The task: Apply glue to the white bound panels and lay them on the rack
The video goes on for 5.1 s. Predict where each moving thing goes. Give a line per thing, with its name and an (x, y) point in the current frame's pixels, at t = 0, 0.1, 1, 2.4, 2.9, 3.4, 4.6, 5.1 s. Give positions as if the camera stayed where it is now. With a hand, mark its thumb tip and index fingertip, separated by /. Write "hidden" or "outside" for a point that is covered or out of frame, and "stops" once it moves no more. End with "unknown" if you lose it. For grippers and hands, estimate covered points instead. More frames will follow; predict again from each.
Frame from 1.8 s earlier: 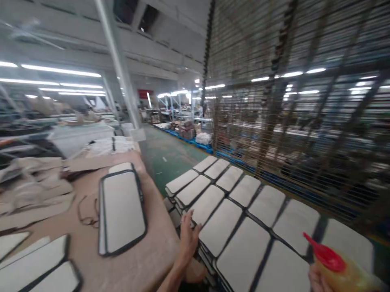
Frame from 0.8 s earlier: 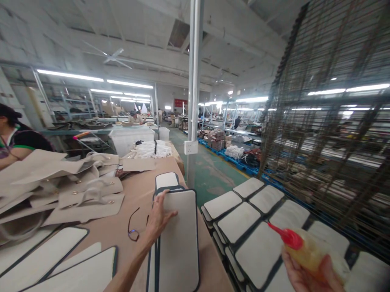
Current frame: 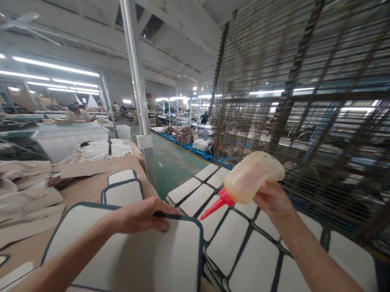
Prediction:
glue bottle with red nozzle: (249, 180) (249, 181) (250, 194) (236, 208) (235, 201) (224, 197) (204, 198) (205, 204)
white panel with dark binding: (125, 251) (122, 254) (101, 272) (110, 262) (136, 244) (144, 241) (141, 237) (139, 231)
left hand: (170, 232)/(185, 223) (174, 237)/(189, 229) (159, 237)/(181, 228) (143, 205)/(158, 198) (145, 202)/(155, 190) (143, 206)/(149, 192) (142, 188)/(145, 180) (144, 182)/(146, 176)

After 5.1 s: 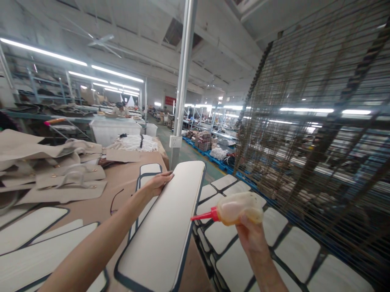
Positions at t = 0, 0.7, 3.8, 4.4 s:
glue bottle with red nozzle: (236, 209) (232, 217) (213, 211) (222, 216)
white panel with dark binding: (167, 219) (166, 217) (193, 192) (191, 204)
left hand: (178, 177)/(178, 172) (173, 176)/(173, 172) (173, 193)/(177, 187) (192, 184)/(190, 178)
right hand: (240, 212)/(241, 197) (238, 222)/(238, 202) (221, 212)/(218, 209) (233, 217)/(226, 211)

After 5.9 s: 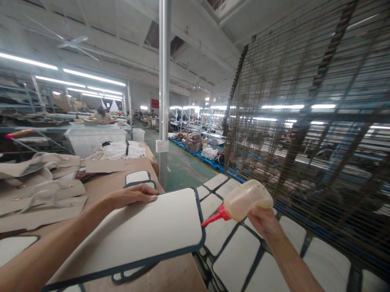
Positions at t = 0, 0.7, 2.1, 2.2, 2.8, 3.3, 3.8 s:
glue bottle with red nozzle: (245, 201) (252, 206) (242, 212) (241, 213) (235, 217) (230, 221) (226, 226)
white panel with dark binding: (139, 232) (145, 231) (161, 237) (161, 237) (161, 238) (166, 232) (166, 227)
left hand: (159, 200)/(160, 210) (157, 199)/(163, 205) (167, 206)/(163, 212) (168, 205)/(164, 211) (170, 199)/(172, 203) (172, 194)/(171, 200) (172, 191)/(171, 197)
right hand: (251, 205)/(248, 184) (255, 210)/(260, 192) (245, 212)/(252, 201) (244, 212)/(251, 201) (238, 218)/(242, 207) (234, 222)/(236, 213) (230, 228)/(235, 209)

